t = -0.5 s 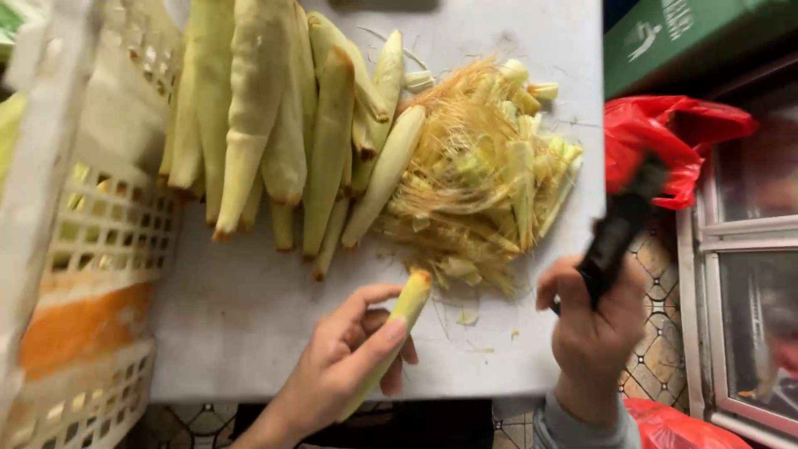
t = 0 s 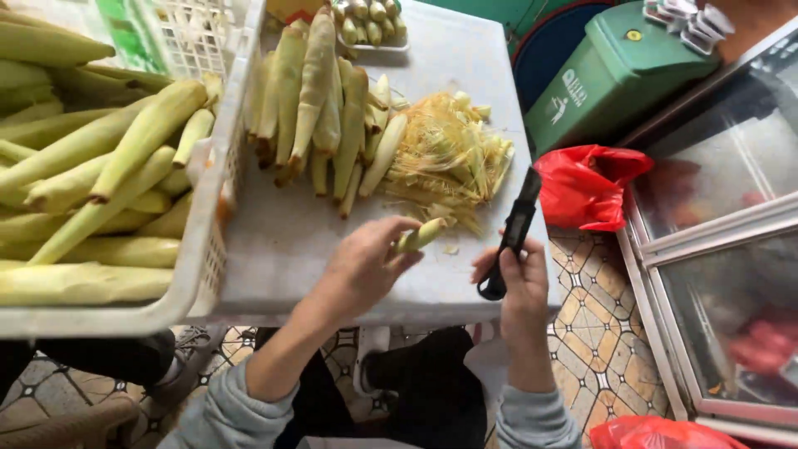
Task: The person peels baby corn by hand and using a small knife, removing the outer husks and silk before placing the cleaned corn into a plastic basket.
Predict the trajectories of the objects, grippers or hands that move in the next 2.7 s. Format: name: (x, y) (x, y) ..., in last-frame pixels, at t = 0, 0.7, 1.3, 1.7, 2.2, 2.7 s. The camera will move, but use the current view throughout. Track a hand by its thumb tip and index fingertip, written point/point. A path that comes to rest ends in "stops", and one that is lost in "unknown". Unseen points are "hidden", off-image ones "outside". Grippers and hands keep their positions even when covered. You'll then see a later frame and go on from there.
small baby corn in husk: (405, 243) (368, 230) (369, 239) stops
black utility knife: (514, 234) (467, 296) (429, 266) (425, 261) stops
left hand: (419, 261)/(424, 229) (396, 238)/(395, 232) (390, 240)/(399, 237) (390, 237)/(402, 224) stops
right hand: (509, 251)/(502, 236) (468, 302)/(465, 294) (427, 288)/(434, 244) (425, 285)/(428, 243) stops

